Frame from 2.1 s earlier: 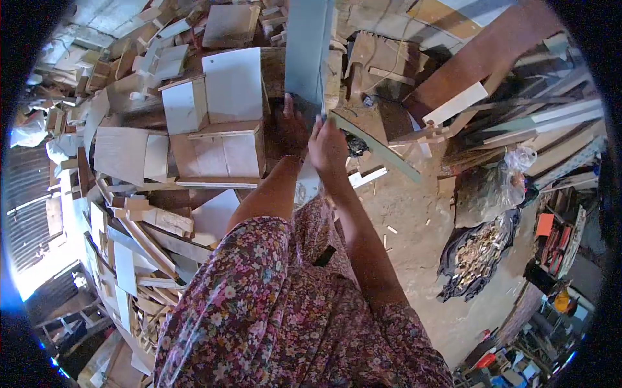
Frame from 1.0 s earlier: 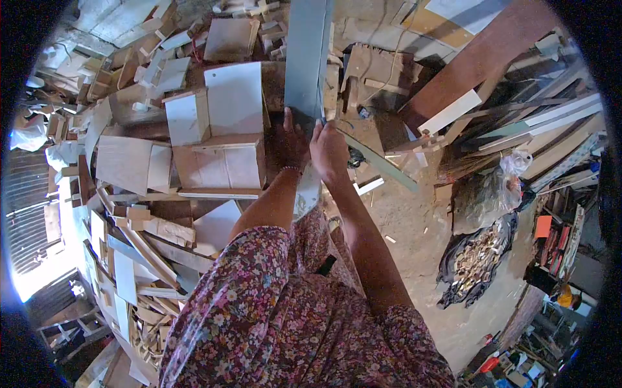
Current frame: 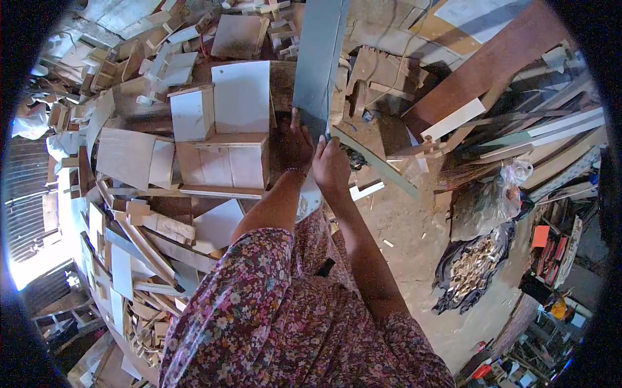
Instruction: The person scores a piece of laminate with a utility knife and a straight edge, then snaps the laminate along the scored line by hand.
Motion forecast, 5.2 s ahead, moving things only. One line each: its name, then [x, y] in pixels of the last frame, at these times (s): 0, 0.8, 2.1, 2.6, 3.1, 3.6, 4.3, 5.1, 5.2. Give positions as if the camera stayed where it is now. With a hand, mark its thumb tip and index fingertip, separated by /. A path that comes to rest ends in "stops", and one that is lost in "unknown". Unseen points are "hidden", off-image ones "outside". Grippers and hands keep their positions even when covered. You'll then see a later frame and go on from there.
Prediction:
long blade knife with black handle: [328, 116] [329, 81] [328, 99] [328, 99] [332, 76] [331, 85] [332, 91] [330, 112] [331, 99]
left hand: [304, 126]/[294, 107] [305, 125]/[295, 106] [301, 130]/[293, 111] [306, 125]/[296, 106] [308, 128]/[295, 113] [308, 119]/[313, 115] [315, 130]/[302, 113] [307, 127]/[296, 111] [307, 125]/[294, 110]
right hand: [323, 137]/[330, 147] [323, 98]/[330, 107] [321, 118]/[329, 128] [321, 115]/[330, 124] [324, 92]/[329, 104] [325, 105]/[330, 115] [324, 110]/[330, 119] [325, 135]/[333, 146] [326, 121]/[333, 131]

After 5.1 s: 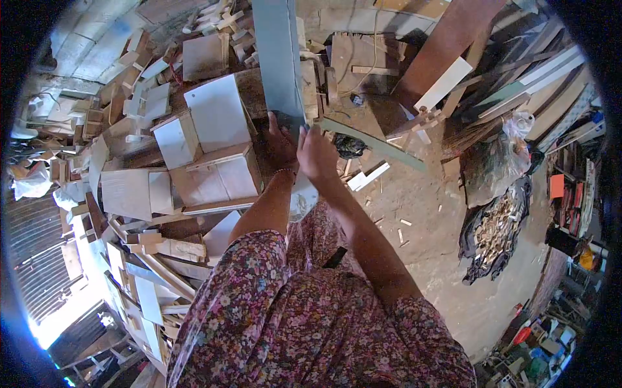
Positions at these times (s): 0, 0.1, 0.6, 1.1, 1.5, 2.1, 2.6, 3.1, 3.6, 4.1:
grey laminate strip: [282, 83] [281, 84] [282, 86] [280, 83] [277, 84] [278, 84] [286, 77] [281, 69] [274, 67] [275, 64]
long blade knife with black handle: [302, 107] [300, 94] [304, 120] [301, 123] [298, 104] [294, 71] [302, 69] [300, 76] stops
left hand: [286, 126]/[272, 114] [285, 125]/[269, 114] [288, 131]/[271, 116] [281, 123]/[273, 113] [283, 127]/[268, 116] [284, 125]/[270, 112] [283, 128]/[266, 114] [293, 118]/[274, 101] [279, 92]/[256, 84] [279, 91]/[256, 81]
right hand: [302, 131]/[314, 139] [299, 117]/[310, 125] [305, 139]/[315, 145] [299, 140]/[310, 145] [303, 123]/[316, 129] [291, 91]/[299, 99] [298, 91]/[307, 96] [297, 97]/[303, 103] stops

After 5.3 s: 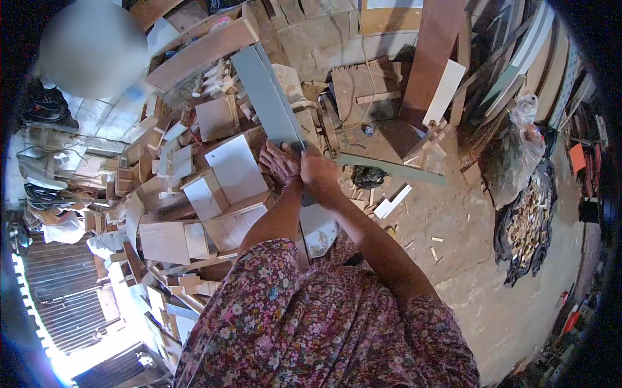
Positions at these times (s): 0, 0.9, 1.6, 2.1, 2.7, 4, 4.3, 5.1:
long blade knife with black handle: [298, 132] [310, 158] [303, 132] [306, 141] [304, 127] [308, 144] [312, 158] [308, 130]
right hand: [305, 164]/[312, 158] [313, 173]/[323, 170] [309, 154]/[317, 153] [309, 160]/[318, 158] [306, 149]/[314, 145] [309, 163]/[320, 162] [314, 175]/[325, 176] [305, 150]/[316, 149]

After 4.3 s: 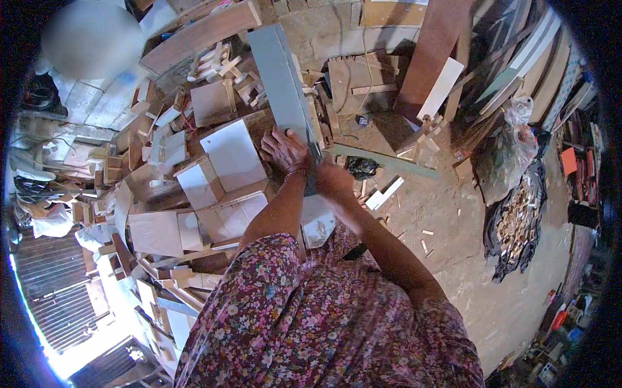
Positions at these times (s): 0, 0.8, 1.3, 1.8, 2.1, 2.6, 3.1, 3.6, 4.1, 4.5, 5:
grey laminate strip: [287, 107] [290, 106] [289, 106] [290, 107] [291, 107] [293, 109] [293, 113] [294, 115] [294, 117] [296, 120] [317, 128]
long blade knife with black handle: [315, 145] [311, 117] [312, 121] [313, 127] [321, 152] [323, 152] [325, 150] [323, 154] [324, 155] [324, 156] [356, 151]
left hand: [289, 132]/[275, 128] [291, 132]/[276, 129] [290, 132]/[277, 128] [290, 130]/[278, 131] [290, 133]/[276, 130] [291, 133]/[279, 131] [291, 132]/[281, 134] [291, 132]/[281, 133] [292, 131]/[281, 135] [290, 129]/[279, 133] [306, 132]/[305, 136]
right hand: [316, 163]/[327, 165] [309, 137]/[318, 137] [314, 143]/[322, 144] [317, 148]/[323, 149] [326, 175]/[333, 172] [328, 177]/[336, 176] [333, 175]/[335, 173] [330, 177]/[340, 179] [331, 177]/[343, 180] [331, 177]/[344, 180] [374, 185]/[382, 186]

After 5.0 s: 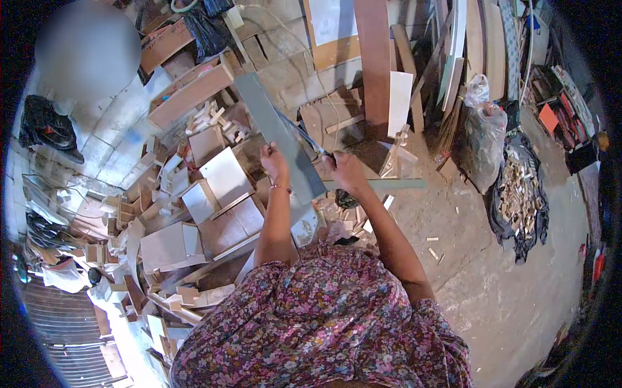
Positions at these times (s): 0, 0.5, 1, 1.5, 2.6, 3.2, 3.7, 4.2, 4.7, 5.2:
grey laminate strip: [281, 138] [320, 115] [348, 103] [338, 112] [370, 118] [371, 127] [375, 137] [390, 152] [388, 152] [386, 155]
long blade knife with black handle: [304, 137] [365, 112] [409, 116] [383, 108] [422, 89] [425, 90] [424, 97] [452, 100] [454, 89] [442, 84]
left hand: [273, 142]/[273, 146] [314, 125]/[313, 132] [336, 124]/[337, 130] [333, 118]/[332, 125] [368, 137]/[367, 125] [371, 145]/[370, 137] [376, 143]/[375, 135] [388, 148]/[387, 143] [391, 142]/[389, 136] [392, 145]/[390, 139]
right hand: [325, 158]/[335, 161] [398, 145]/[402, 154] [448, 162]/[450, 169] [423, 152]/[427, 153] [387, 140]/[396, 140] [390, 138]/[400, 138] [390, 140]/[400, 142] [405, 136]/[416, 140] stops

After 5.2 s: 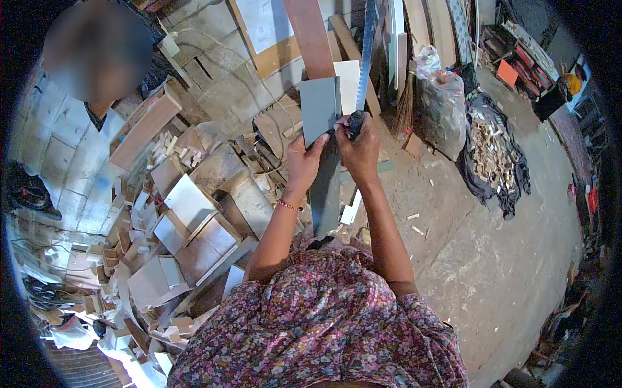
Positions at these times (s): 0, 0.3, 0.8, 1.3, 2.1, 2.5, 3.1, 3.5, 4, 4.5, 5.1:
grey laminate strip: [324, 147] [324, 148] [327, 148] [322, 150] [321, 151] [319, 152] [318, 153] [290, 161] [260, 161] [237, 151] [225, 156]
long blade knife with black handle: [365, 60] [366, 60] [354, 58] [356, 60] [351, 61] [328, 66] [324, 65] [320, 86] [282, 84] [261, 100] [241, 149]
left hand: [327, 136]/[325, 130] [328, 137]/[326, 130] [326, 136]/[326, 129] [319, 133]/[319, 129] [321, 136]/[320, 131] [318, 135]/[318, 130] [316, 135]/[316, 131] [279, 131]/[279, 130] [249, 163]/[249, 166] [237, 166]/[241, 171] [219, 162]/[222, 169]
right hand: [341, 125]/[350, 121] [343, 125]/[354, 121] [334, 131]/[351, 123] [333, 130]/[346, 124] [334, 130]/[345, 127] [335, 128]/[343, 122] [335, 129]/[341, 124] [302, 148]/[315, 143] [269, 148]/[280, 144] [261, 149]/[275, 150] [263, 181]/[273, 180]

